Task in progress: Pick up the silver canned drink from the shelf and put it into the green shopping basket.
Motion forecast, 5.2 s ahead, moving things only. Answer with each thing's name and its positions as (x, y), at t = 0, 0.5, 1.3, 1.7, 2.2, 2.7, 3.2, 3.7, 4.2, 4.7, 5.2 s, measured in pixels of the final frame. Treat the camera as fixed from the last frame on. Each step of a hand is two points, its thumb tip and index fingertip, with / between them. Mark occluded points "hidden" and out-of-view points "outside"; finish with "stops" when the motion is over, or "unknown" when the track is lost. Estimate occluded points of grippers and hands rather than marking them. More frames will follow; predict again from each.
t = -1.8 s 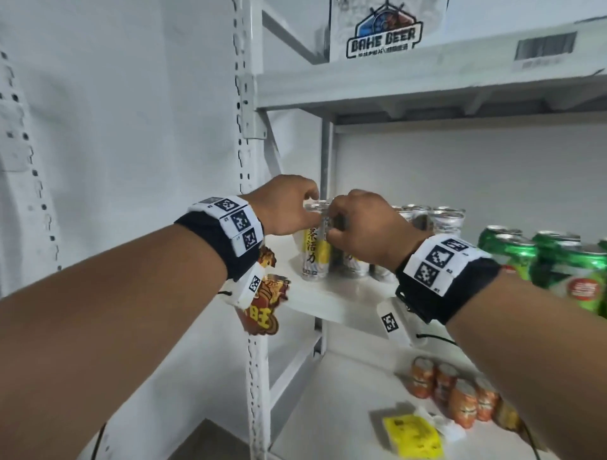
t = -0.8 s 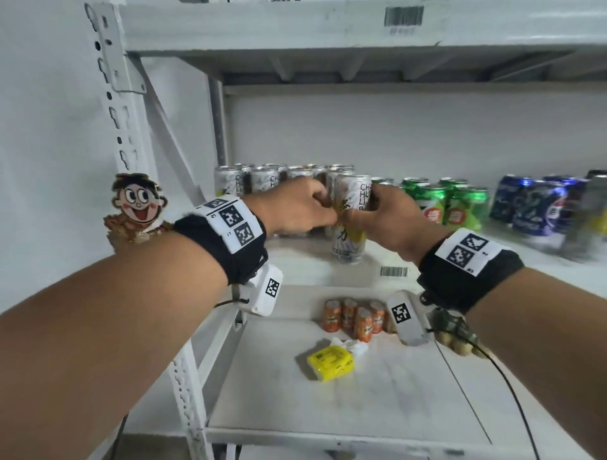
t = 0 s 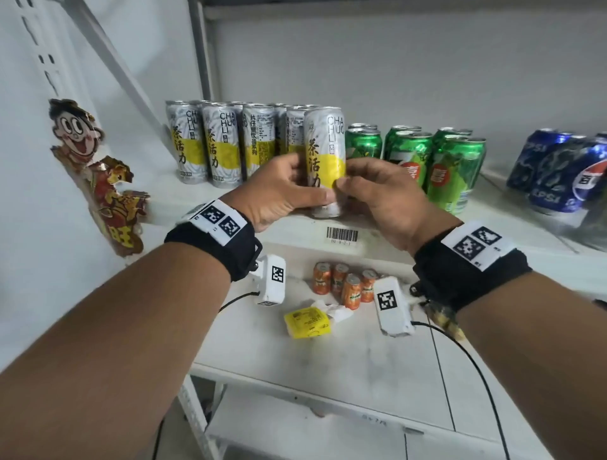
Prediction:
silver and yellow tea can: (325, 162) (332, 165) (323, 164) (308, 165) (325, 163) (311, 170) (312, 178) (316, 161) (326, 158) (324, 165) (327, 164)
left hand: (334, 197)/(324, 171) (335, 204)/(329, 175) (327, 203)/(327, 164) (326, 203)/(330, 166) (329, 200)/(329, 155) (320, 207)/(321, 165) (319, 207)/(325, 166) (323, 181)/(327, 162) (317, 176)/(325, 164) (327, 181)/(329, 167) (324, 176)/(322, 183)
right hand: (342, 185)/(338, 175) (341, 174)/(337, 174) (312, 181)/(321, 156) (308, 177)/(322, 163) (304, 177)/(316, 153) (321, 168)/(322, 159) (334, 162)/(327, 165) (331, 169)/(328, 165) (327, 191)/(332, 168) (317, 206)/(328, 167) (327, 196)/(331, 176)

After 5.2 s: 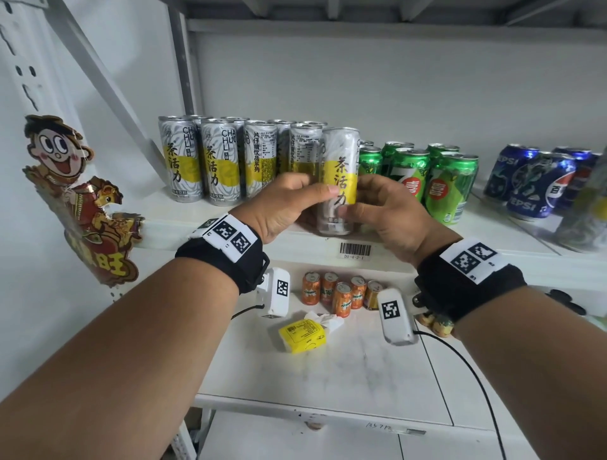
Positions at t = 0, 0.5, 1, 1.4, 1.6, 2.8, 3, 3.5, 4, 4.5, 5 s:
silver and yellow tea can: (339, 181) (335, 187) (336, 182) (331, 186) (331, 186) outside outside outside outside outside outside
silver and yellow tea can: (586, 207) (586, 207) (586, 207) (586, 207) (586, 207) outside outside outside outside outside outside
left hand: (338, 194)/(332, 200) (341, 176)/(318, 205) (343, 196)/(331, 192) (348, 201)/(335, 192) (351, 183)/(333, 182) (596, 168)/(580, 151) (602, 171)/(580, 155) outside outside outside outside
right hand: (340, 213)/(340, 192) (339, 212)/(329, 198) (330, 229)/(332, 191) (318, 224)/(325, 197) (323, 208)/(338, 190) outside/(603, 139) (600, 188)/(586, 164) outside outside outside outside

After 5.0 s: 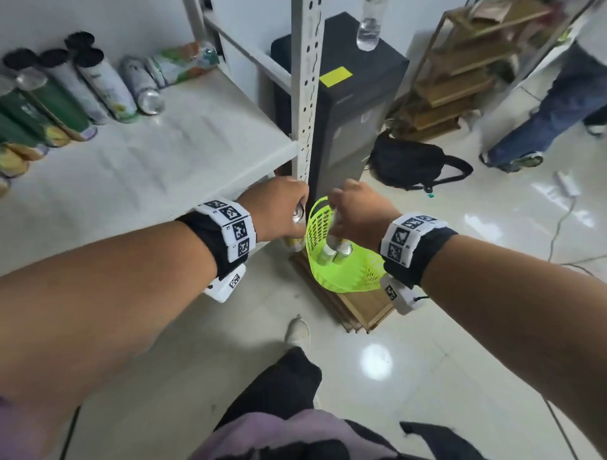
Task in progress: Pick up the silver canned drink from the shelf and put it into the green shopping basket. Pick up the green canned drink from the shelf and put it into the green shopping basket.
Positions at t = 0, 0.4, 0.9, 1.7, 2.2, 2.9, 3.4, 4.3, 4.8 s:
silver and yellow tea can: (296, 228) (327, 220) (349, 250) (361, 245) (372, 240) hidden hidden hidden hidden
silver and yellow tea can: (335, 232) (360, 225) (366, 242) (381, 238) (397, 233) hidden hidden hidden hidden
left hand: (301, 230)/(298, 210) (330, 236)/(325, 217) (351, 262)/(342, 249) (337, 256)/(330, 253) (292, 218)/(270, 209) unknown
right hand: (332, 230)/(336, 208) (359, 225)/(359, 210) (366, 250)/(363, 239) (351, 249)/(356, 244) (303, 204)/(289, 196) unknown

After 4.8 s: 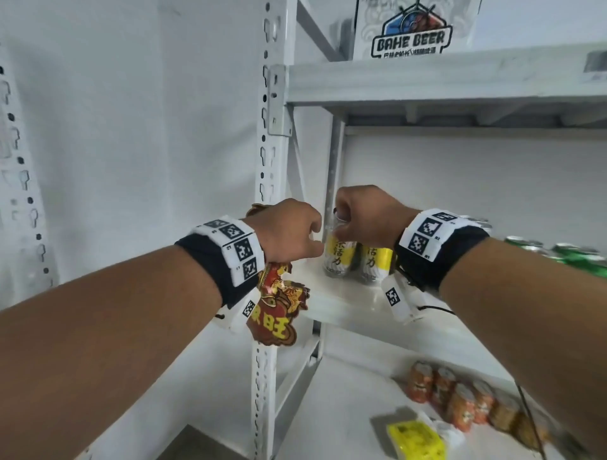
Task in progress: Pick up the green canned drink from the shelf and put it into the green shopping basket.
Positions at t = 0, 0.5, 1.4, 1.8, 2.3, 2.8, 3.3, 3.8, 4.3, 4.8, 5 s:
silver and yellow tea can: (340, 247) (403, 261) (484, 282) (485, 279) (485, 278) (486, 282) (480, 282) (489, 278) (495, 280) stops
left hand: (325, 245)/(317, 231) (411, 283)/(408, 266) (503, 317)/(481, 288) (489, 306)/(474, 289) (491, 311)/(476, 293) (492, 320)/(481, 284) (488, 325)/(475, 278) (491, 325)/(474, 279) (509, 337)/(484, 286) (497, 337)/(481, 299) (492, 329)/(476, 295)
right hand: (338, 233)/(345, 218) (395, 238)/(398, 214) (491, 280)/(483, 281) (501, 276)/(478, 291) (498, 279)/(480, 298) (492, 291)/(480, 278) (484, 306)/(480, 282) (512, 284)/(490, 273) (504, 284)/(491, 272) (491, 286)/(488, 271) (495, 294)/(488, 277)

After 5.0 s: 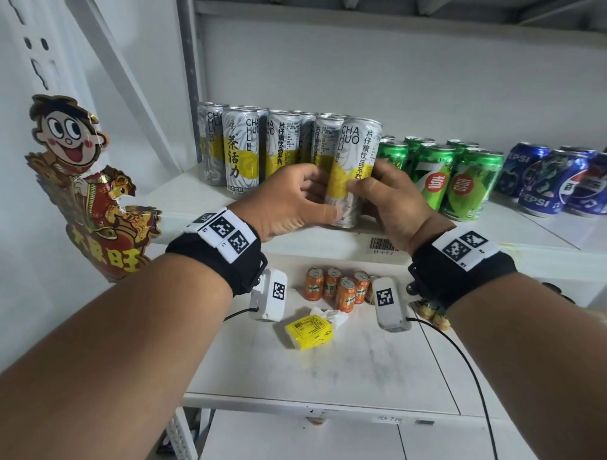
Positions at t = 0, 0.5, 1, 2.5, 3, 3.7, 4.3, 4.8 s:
silver and yellow tea can: (353, 173) (344, 172) (340, 171) (347, 172) (338, 175) (298, 161) (165, 141) (181, 143)
left hand: (344, 217)/(335, 190) (346, 217)/(337, 182) (349, 212)/(340, 179) (351, 206)/(342, 184) (355, 207)/(344, 177) (317, 130)/(294, 108) (174, 104)/(159, 83) (189, 110)/(178, 92)
right hand: (347, 184)/(344, 170) (343, 180)/(343, 169) (343, 175)/(344, 193) (350, 178)/(343, 173) (344, 177)/(343, 184) (288, 161)/(301, 146) (189, 93)/(197, 80) (200, 116)/(221, 107)

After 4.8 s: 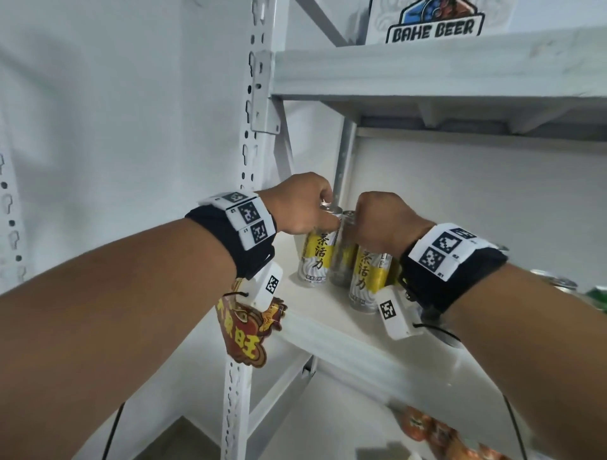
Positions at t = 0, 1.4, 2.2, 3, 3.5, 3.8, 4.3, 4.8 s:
silver and yellow tea can: (344, 250) (375, 161) (565, 340) outside outside outside outside outside
left hand: (333, 224)/(328, 207) (378, 209)/(378, 180) (602, 377)/(573, 349) outside outside/(605, 377) outside/(593, 352) outside outside
right hand: (341, 229)/(361, 224) (364, 153)/(383, 121) (532, 290)/(561, 294) outside outside outside outside outside

